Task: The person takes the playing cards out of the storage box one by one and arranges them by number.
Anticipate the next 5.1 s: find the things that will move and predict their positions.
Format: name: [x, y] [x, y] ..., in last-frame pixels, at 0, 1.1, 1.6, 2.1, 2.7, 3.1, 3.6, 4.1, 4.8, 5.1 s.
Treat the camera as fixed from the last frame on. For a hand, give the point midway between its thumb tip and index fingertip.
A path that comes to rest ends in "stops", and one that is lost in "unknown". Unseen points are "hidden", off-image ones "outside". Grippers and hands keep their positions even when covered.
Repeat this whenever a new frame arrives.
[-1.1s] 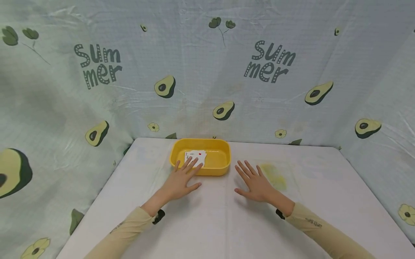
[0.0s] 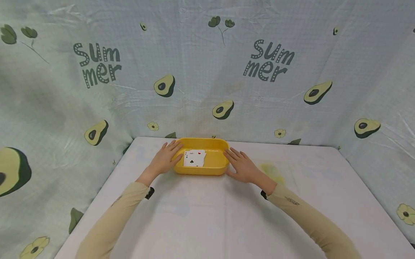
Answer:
ace of clubs playing card: [191, 160] [191, 160] [191, 160] [191, 160] [200, 158] [201, 158] [201, 158] [203, 157] [206, 151] [207, 149]
right hand: [221, 161] [200, 153] [195, 158] [192, 160] [200, 162] [201, 162] [201, 160] [202, 157] [205, 151] [206, 149]

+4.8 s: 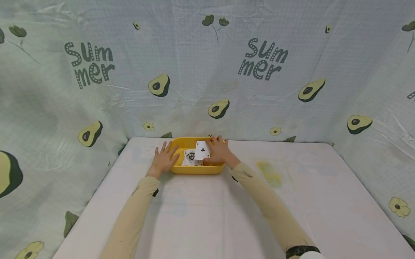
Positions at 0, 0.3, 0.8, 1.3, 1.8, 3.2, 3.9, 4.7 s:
ace of clubs playing card: [202, 150] [203, 148] [206, 150] [217, 152] [224, 155] [240, 157] [238, 159] [238, 160]
right hand: [201, 150] [202, 148] [206, 150] [217, 152] [224, 155] [240, 157] stops

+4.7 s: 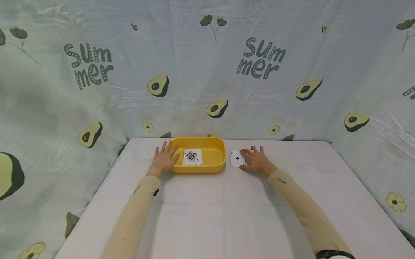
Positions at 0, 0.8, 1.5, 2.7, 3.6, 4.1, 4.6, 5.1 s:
right hand: [238, 158] [238, 158] [237, 156] [227, 146] [209, 146] [198, 148] [192, 153] [189, 157]

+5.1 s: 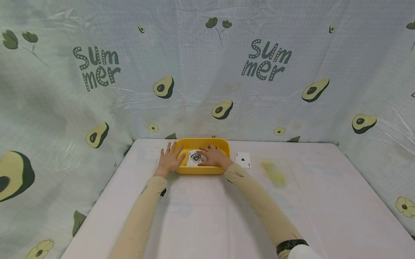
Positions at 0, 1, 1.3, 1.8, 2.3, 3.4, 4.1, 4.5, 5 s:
ornate ace of spades playing card: [196, 158] [202, 159] [202, 158] [201, 157] [202, 158] [202, 157] [205, 152] [208, 151] [214, 153]
right hand: [194, 158] [199, 162] [200, 161] [200, 160] [199, 161] [201, 158] [202, 154] [206, 152] [212, 154]

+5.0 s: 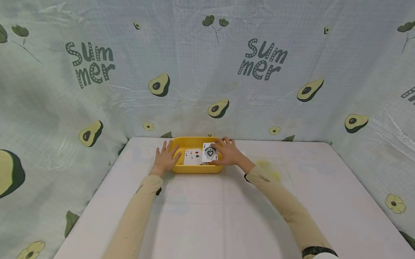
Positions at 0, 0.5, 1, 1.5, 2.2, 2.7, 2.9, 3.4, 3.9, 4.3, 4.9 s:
ornate ace of spades playing card: [210, 152] [215, 152] [223, 150] [234, 147] [249, 147] [257, 151] [258, 154] [257, 159] stops
right hand: [208, 153] [213, 154] [221, 151] [233, 148] [248, 147] [257, 151] [258, 154] [256, 158] [257, 160] stops

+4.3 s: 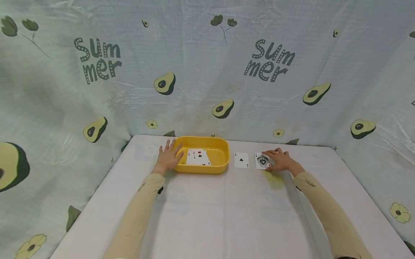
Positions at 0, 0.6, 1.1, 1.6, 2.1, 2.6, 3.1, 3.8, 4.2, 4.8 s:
right hand: [262, 161] [262, 161] [257, 156] [242, 154] [228, 152] [213, 153] [201, 155] [196, 157] [197, 159] [199, 161]

